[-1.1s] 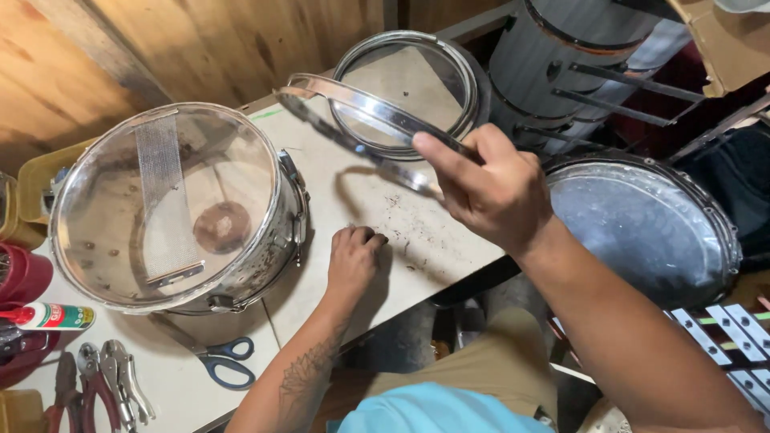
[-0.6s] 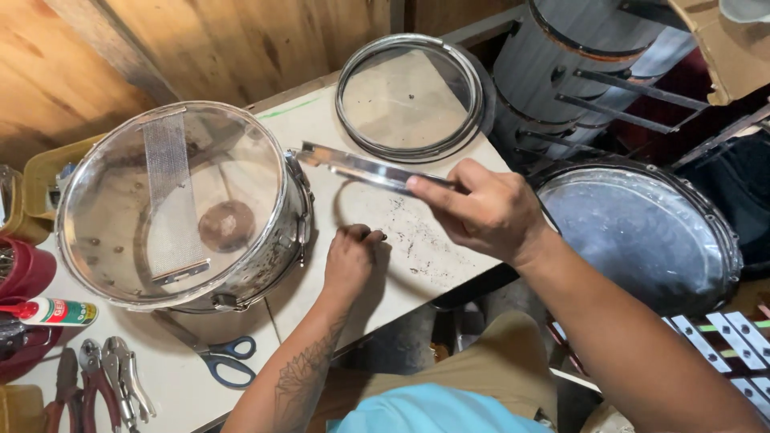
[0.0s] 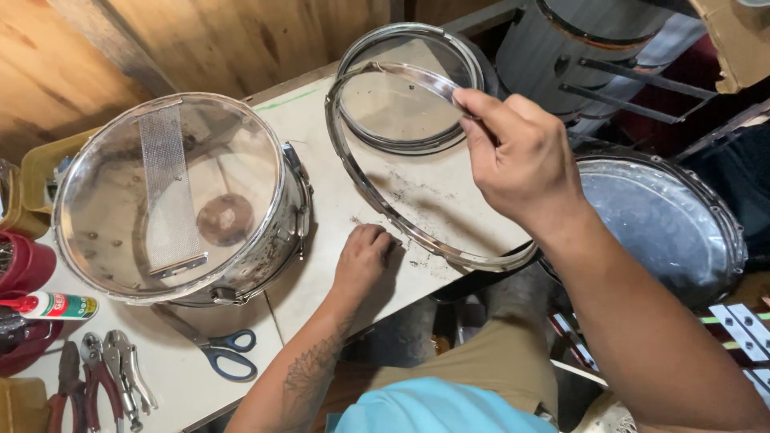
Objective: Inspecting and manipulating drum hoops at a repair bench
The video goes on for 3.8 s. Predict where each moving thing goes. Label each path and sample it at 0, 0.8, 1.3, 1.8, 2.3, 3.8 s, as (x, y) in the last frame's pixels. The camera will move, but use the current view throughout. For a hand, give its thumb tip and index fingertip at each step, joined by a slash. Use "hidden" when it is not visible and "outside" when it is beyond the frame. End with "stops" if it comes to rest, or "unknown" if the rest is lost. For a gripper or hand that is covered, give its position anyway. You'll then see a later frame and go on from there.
left hand: (396, 246)/(394, 245) (413, 256)/(422, 246) (414, 253)/(417, 249) (399, 242)/(396, 241) (379, 235)/(390, 222) (409, 247)/(402, 251)
right hand: (469, 116)/(454, 95) (475, 110)/(467, 77) (467, 114)/(459, 82) (463, 115)/(453, 83) (471, 111)/(463, 77) (456, 118)/(447, 83)

